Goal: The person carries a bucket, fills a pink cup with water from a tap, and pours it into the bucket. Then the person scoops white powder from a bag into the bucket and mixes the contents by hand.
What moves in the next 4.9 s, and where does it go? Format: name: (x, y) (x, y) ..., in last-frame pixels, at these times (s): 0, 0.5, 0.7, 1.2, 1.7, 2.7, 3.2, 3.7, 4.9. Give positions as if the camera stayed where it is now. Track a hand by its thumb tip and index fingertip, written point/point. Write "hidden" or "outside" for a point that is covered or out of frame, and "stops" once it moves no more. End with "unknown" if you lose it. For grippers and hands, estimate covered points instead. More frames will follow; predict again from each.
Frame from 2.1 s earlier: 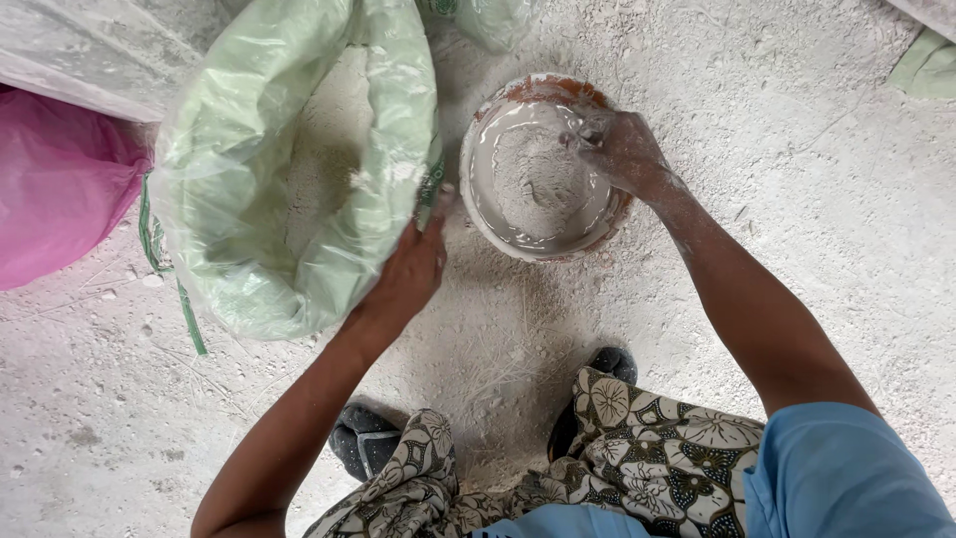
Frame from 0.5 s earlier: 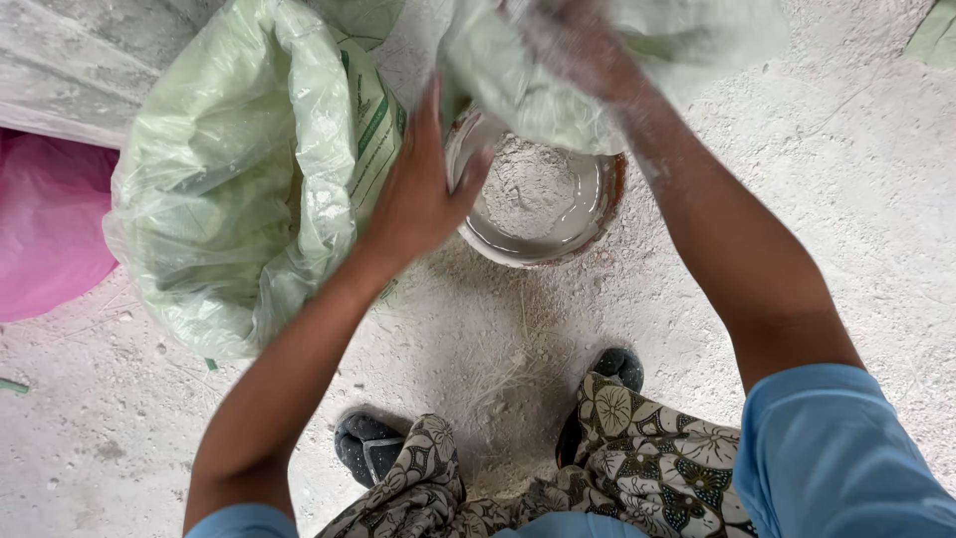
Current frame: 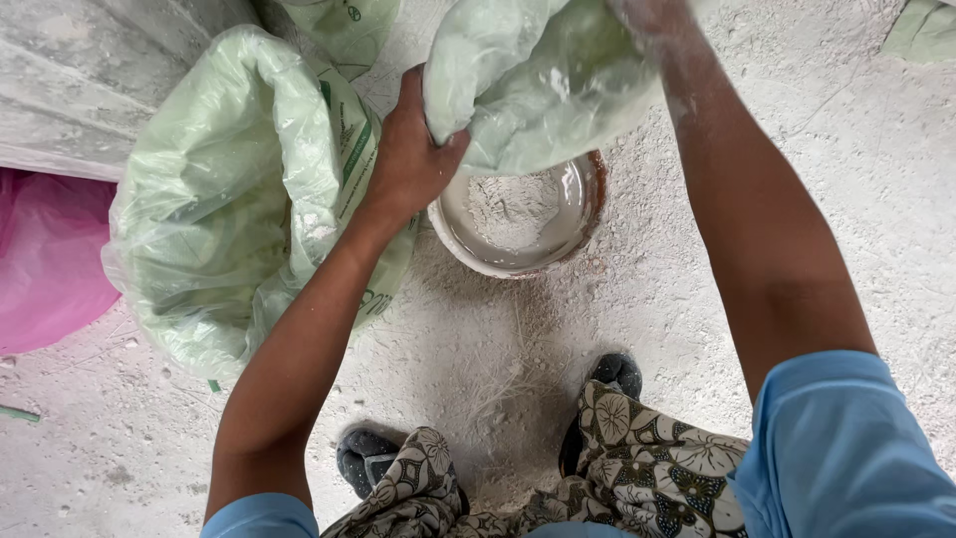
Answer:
green gypsum sack with plastic liner: (545, 82) (480, 88) (409, 70) (467, 53) outside (51, 229) (106, 124) (257, 45) (198, 61)
left hand: (466, 124)/(436, 62) (349, 7)/outside outside (274, 225)/(259, 117) (252, 90)/(339, 37) outside outside unknown

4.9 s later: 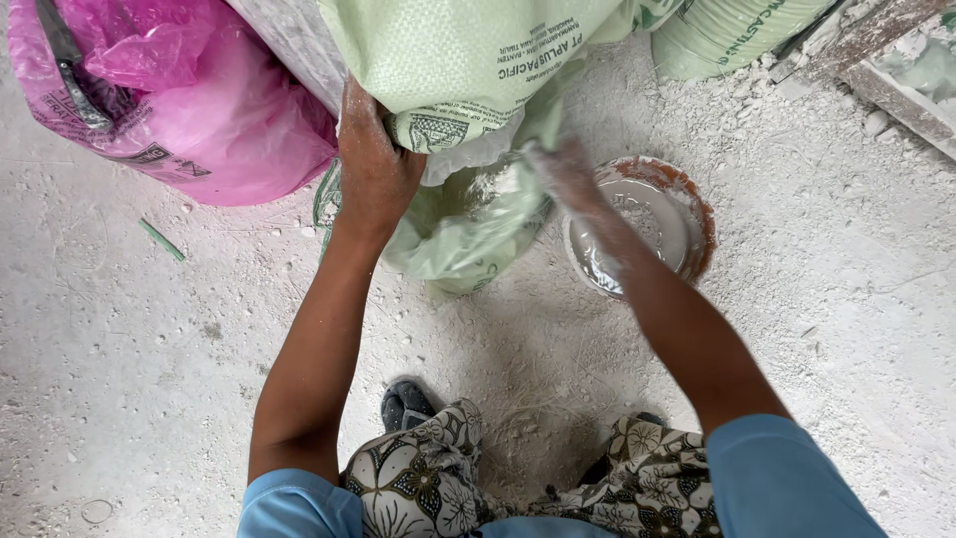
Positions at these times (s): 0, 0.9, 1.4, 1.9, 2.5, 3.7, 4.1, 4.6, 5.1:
green gypsum sack with plastic liner: (471, 67) (516, 82) (492, 92) (548, 75) (532, 79) (532, 102) (529, 121) (531, 122) (524, 129)
left hand: (432, 116)/(372, 64) (462, 34)/(450, 4) unknown
right hand: (532, 134)/(531, 141) (532, 111)/(534, 108) (548, 164)/(568, 173) (584, 73)/(577, 66) (555, 96)/(564, 65) (558, 128)/(560, 120) (590, 117)/(587, 114) (596, 143)/(597, 128) (599, 118)/(604, 114)

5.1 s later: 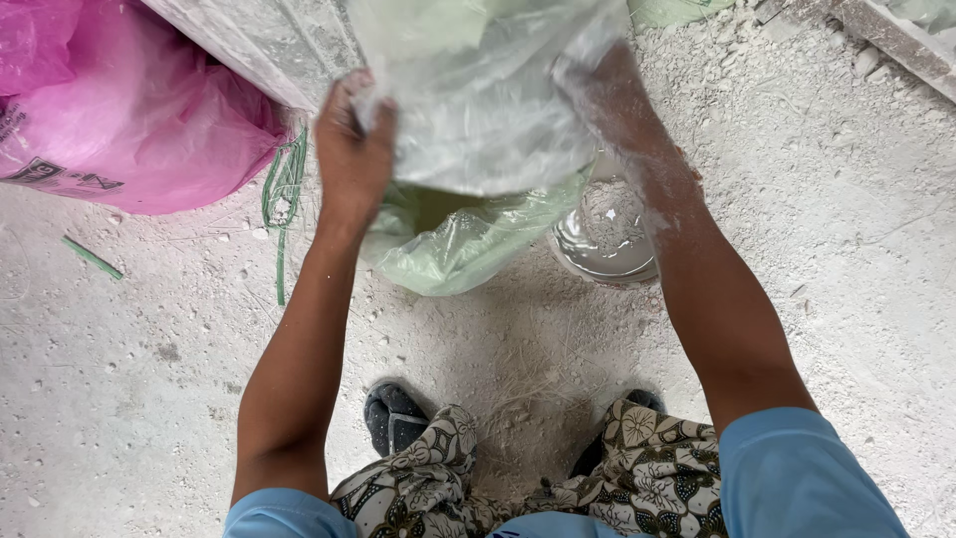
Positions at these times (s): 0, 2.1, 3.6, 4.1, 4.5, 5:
green gypsum sack with plastic liner: (485, 87) (456, 68) (717, 11) (885, 247) hidden hidden
left hand: (387, 99)/(379, 79) (416, 42)/outside unknown
right hand: (566, 69)/(572, 64) (515, 25)/(518, 14) outside outside unknown

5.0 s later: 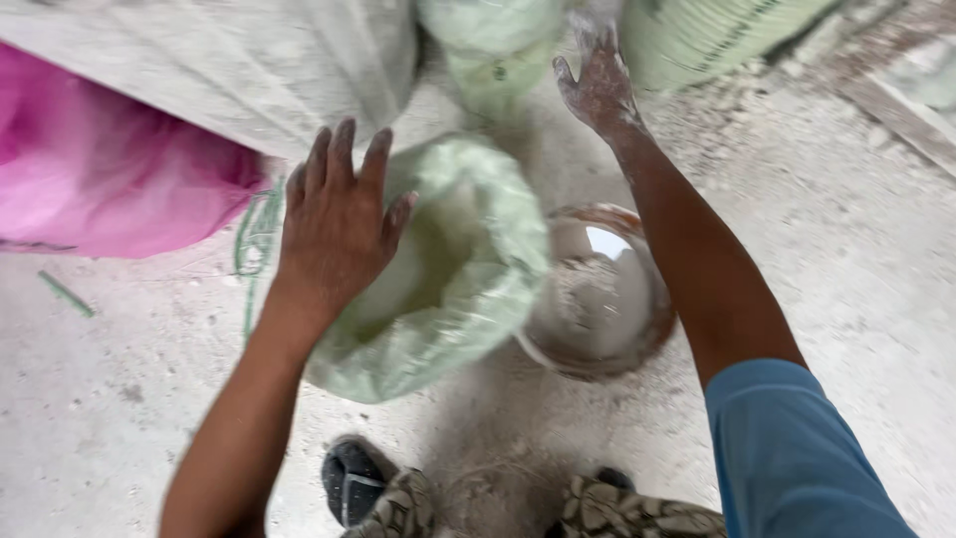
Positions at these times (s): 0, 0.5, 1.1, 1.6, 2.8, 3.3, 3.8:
green gypsum sack with plastic liner: (493, 45) (520, 31) (686, 73) (951, 257) outside (915, 103) (239, 166)
left hand: (422, 197)/(390, 128) (364, 213)/(318, 177) (542, 201)/(514, 133) (810, 165)/(753, 124) (808, 267)/(800, 194) outside outside
right hand: (548, 54)/outside (542, 70)/(540, 75) (758, 126)/(772, 81) outside/(954, 297) unknown

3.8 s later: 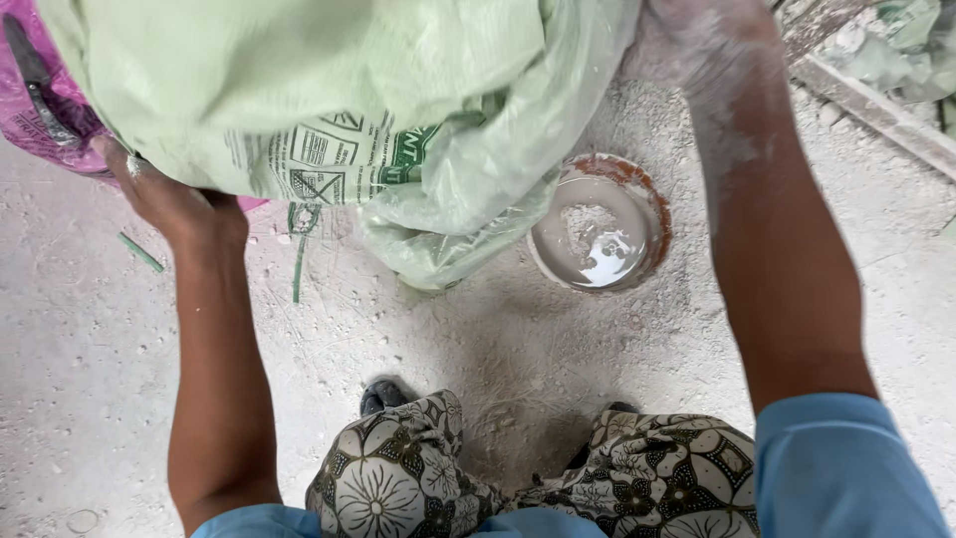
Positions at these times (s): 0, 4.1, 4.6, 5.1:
green gypsum sack with plastic liner: (351, 97) (678, 83) (922, 277) hidden
left hand: (95, 141)/(133, 94) (566, 23)/outside (701, 153)/(706, 87) (628, 167)/(616, 128)
right hand: outside (822, 71)/(811, 68) outside outside

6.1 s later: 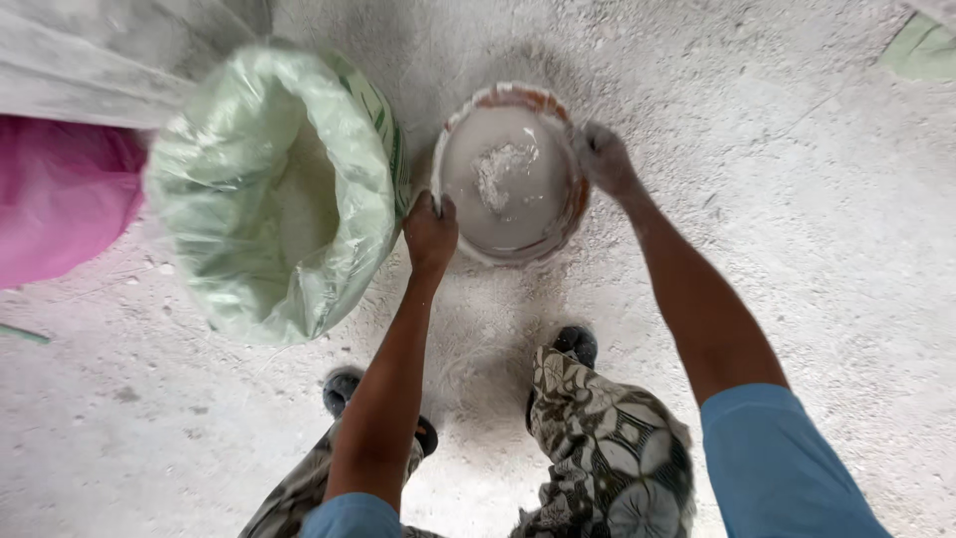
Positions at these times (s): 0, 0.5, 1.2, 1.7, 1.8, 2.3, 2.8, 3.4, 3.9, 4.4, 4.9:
orange plaster-coated mixing bucket: (509, 175) (666, 364) hidden hidden hidden hidden hidden hidden hidden hidden hidden
left hand: (457, 160)/(444, 181) (556, 323)/(509, 363) unknown
right hand: (554, 117)/(567, 142) (867, 281)/(873, 325) unknown

